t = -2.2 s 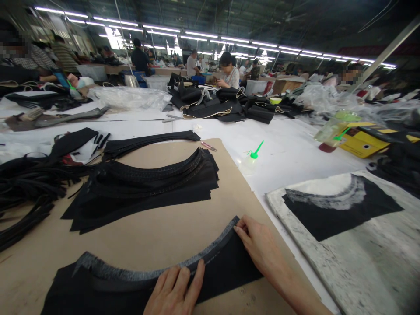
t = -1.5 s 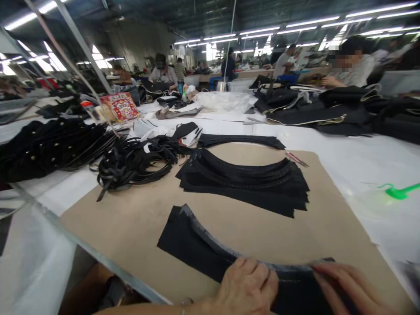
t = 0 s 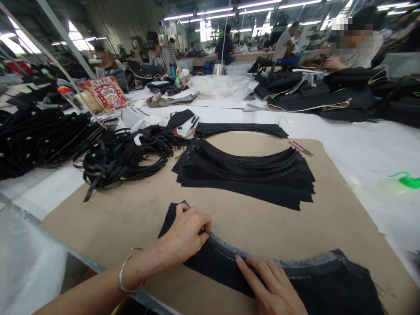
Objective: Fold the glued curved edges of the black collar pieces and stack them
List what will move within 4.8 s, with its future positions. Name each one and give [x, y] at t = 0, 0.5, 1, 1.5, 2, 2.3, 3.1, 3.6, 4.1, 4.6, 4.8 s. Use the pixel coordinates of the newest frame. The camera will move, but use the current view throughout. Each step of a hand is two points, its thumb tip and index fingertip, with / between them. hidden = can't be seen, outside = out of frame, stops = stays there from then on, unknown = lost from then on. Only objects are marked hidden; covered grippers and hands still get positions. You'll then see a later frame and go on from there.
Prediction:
black curved collar piece with glued edge: [266, 277] [261, 277] [255, 274] [254, 272] [245, 269] [243, 265] [241, 267] [239, 269] [236, 268] stops
left hand: [203, 233]/[206, 237] [204, 232]/[206, 231] [189, 218]/[191, 222] [191, 217]/[192, 216] [183, 210]/[188, 209] [182, 208]/[187, 208] [181, 201]/[181, 204] [179, 211]/[189, 202] [185, 214]/[189, 216] [184, 211]/[189, 220] [183, 211]/[190, 220]
right hand: [266, 285]/[236, 258] [233, 272]/[215, 247] [226, 264]/[210, 242] [225, 262]/[209, 241] [209, 252]/[197, 230] [206, 249]/[195, 231] [204, 247]/[195, 230] [202, 237]/[197, 222] [199, 225]/[195, 223] [199, 225]/[191, 225] [200, 228]/[191, 224]

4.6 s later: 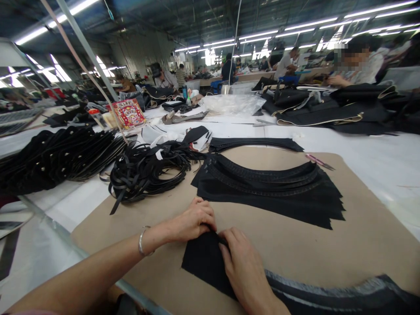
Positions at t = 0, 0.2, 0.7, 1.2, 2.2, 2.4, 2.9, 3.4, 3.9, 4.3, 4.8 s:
black curved collar piece with glued edge: [272, 293] [272, 292] [273, 292] [270, 291] [278, 296] [283, 299] [293, 307] [299, 306] [296, 306] [301, 307] [299, 310]
left hand: [210, 227]/[216, 237] [209, 227]/[217, 237] [204, 228]/[215, 236] [199, 220]/[207, 227] [198, 235]/[211, 236] [205, 232]/[217, 234] [211, 247]/[225, 243] [228, 254]/[245, 261] [231, 257]/[248, 266] [230, 268]/[254, 267] [242, 268]/[260, 271]
right hand: [227, 243]/[218, 242] [228, 247]/[217, 242] [231, 256]/[215, 237] [229, 258]/[214, 234] [233, 255]/[222, 251] [232, 253]/[227, 254] [240, 260]/[234, 258] [249, 265]/[241, 261] [254, 269]/[248, 268] [268, 279]/[262, 282] [272, 283]/[268, 281]

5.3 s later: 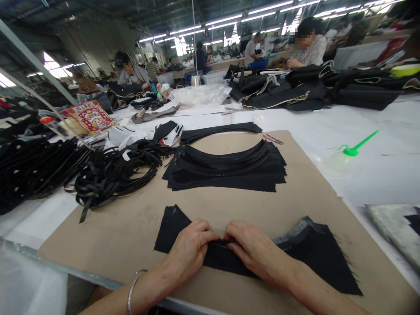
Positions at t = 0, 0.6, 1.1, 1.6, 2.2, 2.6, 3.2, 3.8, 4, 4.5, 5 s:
black curved collar piece with glued edge: [241, 257] [242, 261] [242, 265] [245, 267] [233, 273] [236, 279] [239, 280] [235, 279] [235, 279] [237, 282] [239, 280]
left hand: [205, 240]/[223, 244] [209, 250]/[230, 243] [212, 249]/[230, 247] [221, 257]/[241, 249] [212, 258]/[231, 255] [218, 274]/[240, 257] [219, 270]/[243, 262] [243, 266]/[262, 269] [246, 267]/[262, 272] [248, 282]/[264, 268] [246, 283]/[268, 272]
right hand: [232, 245]/[227, 247] [245, 250]/[242, 257] [257, 255]/[251, 262] [268, 262]/[253, 263] [246, 266]/[238, 269] [250, 268]/[244, 273] [265, 272]/[260, 276] [266, 278]/[266, 272] [271, 276]/[269, 276] [281, 279]/[277, 284] [288, 283]/[280, 279]

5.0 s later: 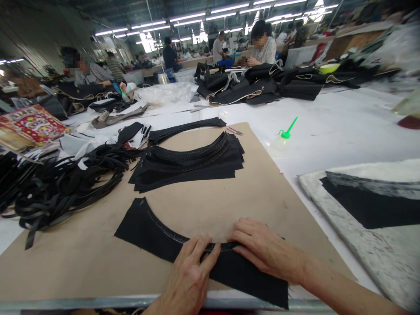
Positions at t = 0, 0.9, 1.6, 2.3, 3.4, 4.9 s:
black curved collar piece with glued edge: [197, 258] [195, 259] [168, 253] [176, 256] stops
left hand: [203, 259]/[222, 244] [213, 264]/[230, 244] [192, 255]/[204, 248] [207, 267]/[220, 248] [216, 263]/[232, 248] [220, 261]/[237, 248]
right hand: [237, 248]/[231, 247] [242, 251]/[237, 254] [217, 255]/[214, 250] [229, 253]/[226, 257] [249, 258]/[237, 252] [273, 265]/[247, 249]

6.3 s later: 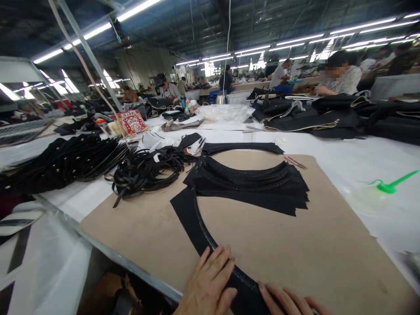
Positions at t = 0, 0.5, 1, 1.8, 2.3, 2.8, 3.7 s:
black curved collar piece with glued edge: [211, 267] [210, 255] [240, 233] [235, 184] [220, 177] [227, 179] [227, 179]
left hand: [229, 284]/[234, 259] [208, 258]/[221, 247] [194, 205]/[202, 205] [216, 183]/[224, 180] unknown

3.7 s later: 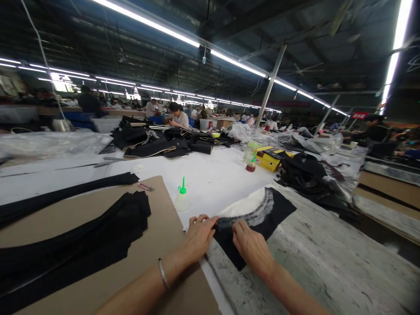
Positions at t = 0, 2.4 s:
left hand: [212, 230]/[220, 220] [231, 241]/[233, 234]

